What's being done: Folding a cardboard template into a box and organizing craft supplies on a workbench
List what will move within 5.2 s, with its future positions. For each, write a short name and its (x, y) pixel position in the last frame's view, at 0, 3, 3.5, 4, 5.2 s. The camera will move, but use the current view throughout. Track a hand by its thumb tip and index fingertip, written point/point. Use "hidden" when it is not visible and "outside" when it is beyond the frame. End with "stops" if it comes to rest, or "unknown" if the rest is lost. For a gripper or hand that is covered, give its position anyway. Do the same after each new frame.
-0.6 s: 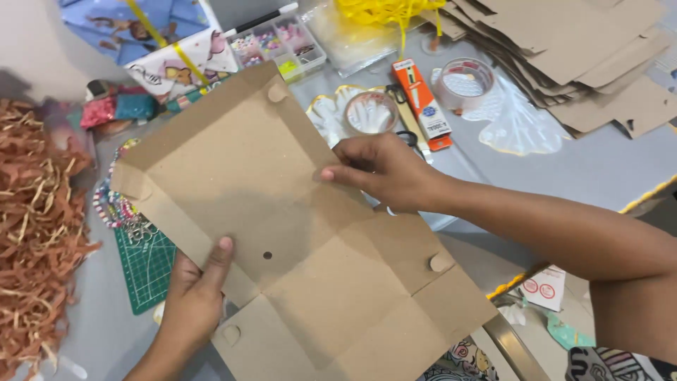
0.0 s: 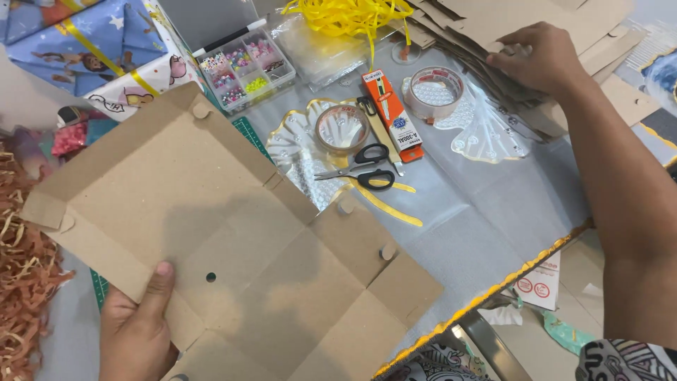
brown cardboard box template with a round hole: (238, 265) hidden hidden (518, 17) hidden
brown cardboard box template: hidden (289, 258) (290, 267) (295, 272) (284, 271)
left hand: (165, 263)/(153, 234) (311, 155)/(303, 159) (322, 190)/(309, 167) (313, 205)/(308, 178) (276, 297)/(271, 244)

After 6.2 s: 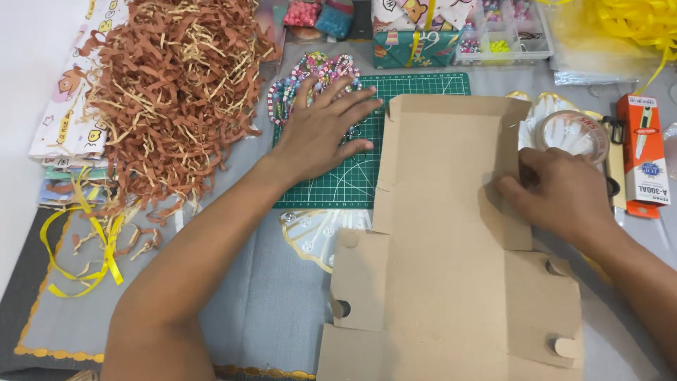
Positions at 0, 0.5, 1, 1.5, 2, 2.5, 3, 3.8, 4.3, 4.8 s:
brown cardboard box template: (450, 243) (439, 234) (434, 222) (426, 224) (434, 229) (436, 248) (415, 218) (407, 198) stops
left hand: (370, 144)/(375, 102) (342, 131)/(354, 105) (364, 130)/(374, 109) (355, 141)/(359, 104) (375, 214)/(384, 198) outside/(382, 289) (343, 273)/(313, 281) (340, 272)/(330, 263) (329, 276)/(315, 267) (310, 315)/(334, 268)
right hand: (507, 180)/(535, 191) (484, 170)/(509, 184) (487, 142)/(489, 157) (474, 152)/(479, 123) (483, 155)/(475, 131) (482, 230)/(475, 213) (476, 297)/(478, 279) (495, 250)/(505, 247) (499, 268)/(503, 259) (490, 265)/(513, 260)

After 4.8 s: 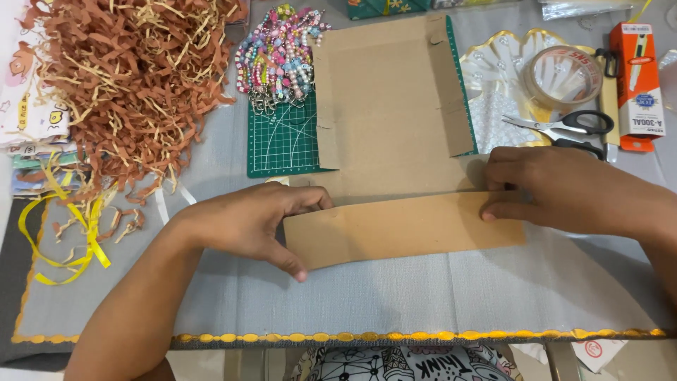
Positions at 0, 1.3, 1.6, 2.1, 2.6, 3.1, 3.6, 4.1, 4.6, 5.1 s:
brown cardboard box template: (394, 153) (400, 172) (400, 156) (403, 155) (400, 152) (400, 150) (401, 153) (400, 155) (402, 151) (394, 152)
left hand: (304, 278)/(325, 230) (308, 249)/(312, 226) (302, 253)/(298, 243) (300, 269)/(311, 243) (266, 230)/(270, 241) (380, 251)/(383, 239) (369, 269)/(379, 235) (320, 265)/(326, 238) (316, 264)/(324, 216) (303, 168)/(338, 136)
right hand: (485, 215)/(509, 207) (502, 285)/(463, 275) (480, 225)/(465, 201) (476, 224)/(466, 209) (476, 225)/(467, 207) (439, 248)/(413, 242) (460, 280)/(414, 252) (577, 255)/(501, 244) (547, 231)/(521, 233) (427, 230)/(440, 212)

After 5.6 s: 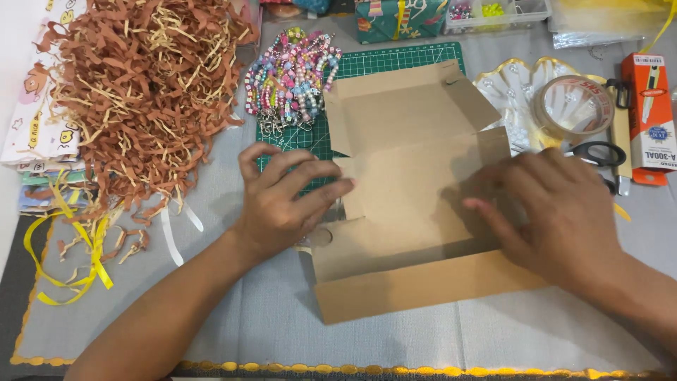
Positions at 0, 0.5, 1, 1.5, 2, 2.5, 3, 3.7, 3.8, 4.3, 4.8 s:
brown cardboard box template: (415, 193) (444, 227) (447, 250) (377, 227) (391, 229) (450, 234) (427, 165) (394, 175) (393, 178) (387, 174) (386, 173)
left hand: (335, 180)/(351, 186) (359, 219)/(361, 192) (316, 151)/(304, 117) (262, 151)/(258, 112) (393, 315)/(391, 255) outside/(425, 300) (346, 213)/(360, 193) (293, 168)/(298, 143) (301, 170)/(293, 146) (374, 227)/(363, 172) (380, 255)/(362, 168)
right hand: (469, 199)/(485, 179) (503, 173)/(503, 148) (478, 174)/(445, 155) (502, 141)/(453, 141) (560, 175)/(544, 178) (607, 280)/(617, 273) (517, 113)/(556, 49) (477, 173)/(462, 127) (474, 175)/(466, 125) (408, 219)/(386, 164) (399, 246)/(368, 180)

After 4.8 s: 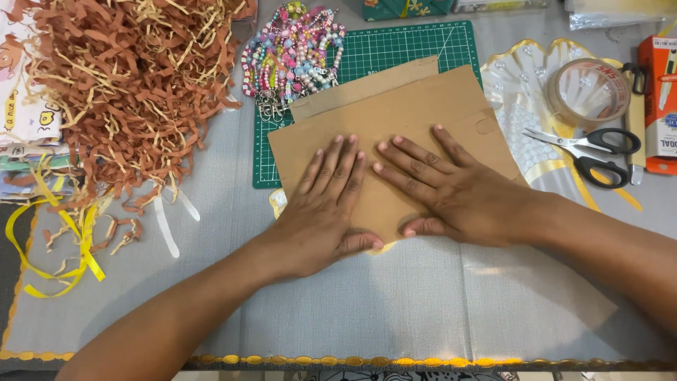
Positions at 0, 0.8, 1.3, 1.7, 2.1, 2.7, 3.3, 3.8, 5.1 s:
brown cardboard box template: (391, 159) (397, 155) (397, 148) (402, 152) (403, 159) (417, 160) (451, 229) (427, 238) (414, 225)
left hand: (384, 243)/(366, 152) (376, 238)/(370, 152) (365, 202)/(368, 149) (372, 146)/(325, 93) (371, 134)/(352, 96) (354, 117)/(347, 116) (362, 349)/(406, 347) outside/(309, 369) (337, 106)/(342, 79)
right hand: (404, 234)/(373, 166) (449, 224)/(413, 178) (444, 223)/(415, 175) (415, 123)/(413, 88) (389, 88)/(385, 80) (392, 81)/(396, 77) (466, 71)/(461, 78) (466, 61)/(468, 49) (425, 89)/(416, 88)

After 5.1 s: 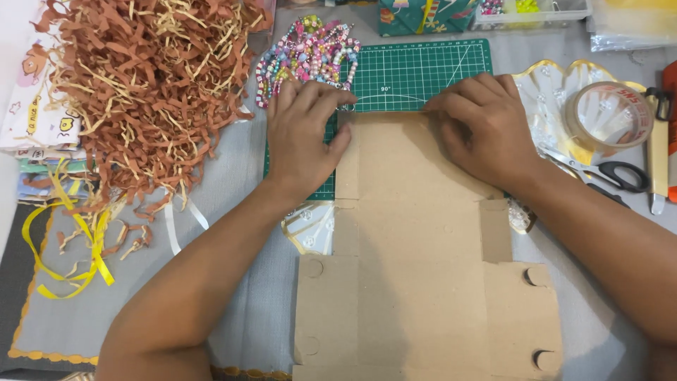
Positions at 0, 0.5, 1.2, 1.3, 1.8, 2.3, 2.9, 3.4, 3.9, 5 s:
brown cardboard box template: (421, 249) (423, 252) (420, 252) (420, 252) (419, 251) (421, 253) (433, 224) (433, 206) (448, 229) (446, 241)
left hand: (348, 125)/(354, 99) (367, 123)/(354, 122) (373, 164)/(379, 117) (367, 163)/(373, 119) (362, 156)/(365, 123) (342, 132)/(341, 119) (361, 126)/(351, 98) (353, 115)/(347, 113) (358, 151)/(357, 144) (378, 174)/(376, 154)
right hand: (438, 111)/(428, 109) (419, 125)/(426, 126) (477, 132)/(439, 116) (497, 134)/(454, 117) (526, 143)/(490, 131) (470, 138)/(494, 125) (518, 47)/(536, 49) (484, 85)/(493, 75) (488, 131)/(486, 120) (423, 158)/(410, 134)

